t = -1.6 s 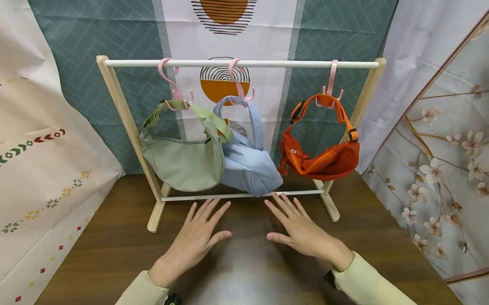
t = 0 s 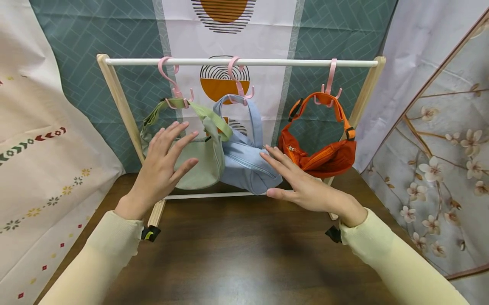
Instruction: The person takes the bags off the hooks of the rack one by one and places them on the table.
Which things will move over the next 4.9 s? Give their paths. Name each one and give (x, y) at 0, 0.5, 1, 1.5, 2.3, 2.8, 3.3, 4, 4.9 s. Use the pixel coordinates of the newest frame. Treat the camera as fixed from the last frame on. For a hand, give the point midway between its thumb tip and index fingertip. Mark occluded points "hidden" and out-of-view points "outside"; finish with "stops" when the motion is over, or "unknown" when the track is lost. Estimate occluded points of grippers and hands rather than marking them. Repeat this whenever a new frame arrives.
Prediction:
sage green shoulder bag: (194, 167) (194, 167) (194, 167) (194, 167) (194, 167) (194, 167) (194, 167) (186, 160) (183, 158)
left hand: (193, 147) (179, 119) (174, 97) (171, 79) (173, 72) (170, 66) (172, 68) stops
right hand: (262, 173) (262, 164) (255, 154) (249, 146) (228, 126) (218, 122) (207, 117) (194, 110) (185, 97)

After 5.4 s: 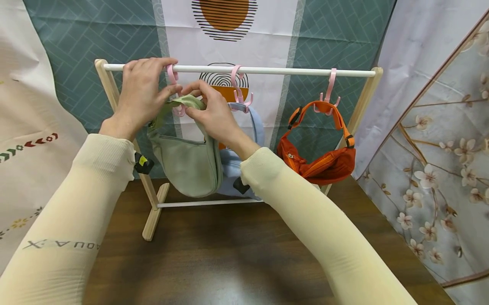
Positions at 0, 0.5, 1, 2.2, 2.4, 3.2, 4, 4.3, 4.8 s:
sage green shoulder bag: (188, 164) (194, 172) (197, 176) (199, 180) (193, 181) (177, 174) (162, 174) (166, 183) (169, 196)
left hand: (175, 73) (175, 72) (173, 73) (159, 145) (146, 135) (114, 114) (87, 110) (103, 126) (113, 143)
right hand: (180, 100) (181, 110) (185, 115) (209, 119) (218, 122) (221, 140) (223, 151) (221, 158) (221, 168)

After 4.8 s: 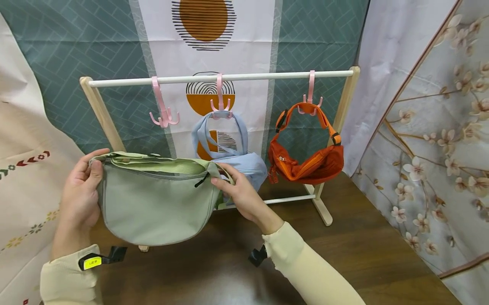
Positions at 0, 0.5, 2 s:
sage green shoulder bag: (157, 203) (159, 212) (146, 242)
left hand: (100, 155) (101, 173) (107, 203)
right hand: (208, 173) (209, 181) (192, 216)

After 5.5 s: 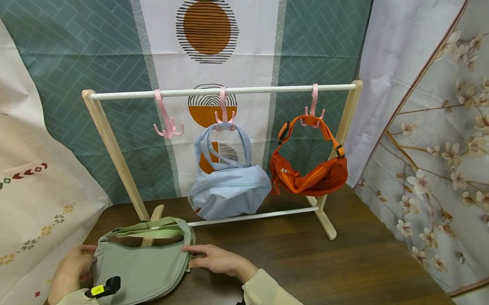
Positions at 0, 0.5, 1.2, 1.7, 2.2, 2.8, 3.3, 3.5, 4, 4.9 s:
right hand: (182, 258) (180, 255) (184, 245) (205, 234) (237, 212) (265, 184) (264, 183) (265, 179) (259, 167) (253, 157)

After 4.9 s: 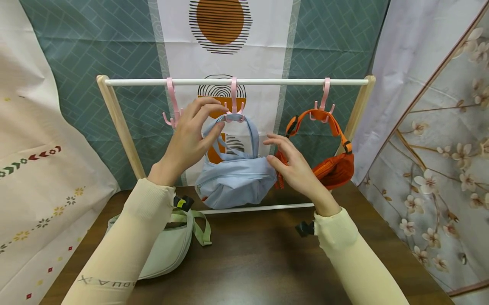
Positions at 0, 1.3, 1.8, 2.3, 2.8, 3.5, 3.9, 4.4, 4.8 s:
light blue handbag: (235, 180) (235, 180) (235, 180) (237, 182) (247, 180) (247, 181) (249, 187) stops
left hand: (222, 117) (242, 83) (240, 86) (241, 84) (240, 84) (241, 85) (240, 85) (232, 90) (220, 114)
right hand: (262, 150) (255, 128) (249, 124) (248, 126) (251, 122) (246, 119) (245, 124) stops

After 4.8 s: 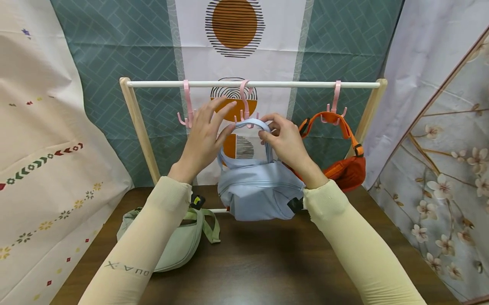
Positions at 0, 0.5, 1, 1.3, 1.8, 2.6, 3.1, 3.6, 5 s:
light blue handbag: (260, 189) (260, 188) (259, 191) (250, 202) (245, 206) (238, 203) (235, 204) (236, 211) (250, 229)
left hand: (233, 115) (223, 142) (222, 181) (223, 185) (224, 182) (216, 178) (211, 171) (212, 176) (227, 199)
right hand: (257, 128) (258, 127) (257, 126) (260, 131) (256, 140) (266, 174) (260, 183) (259, 188) (267, 204)

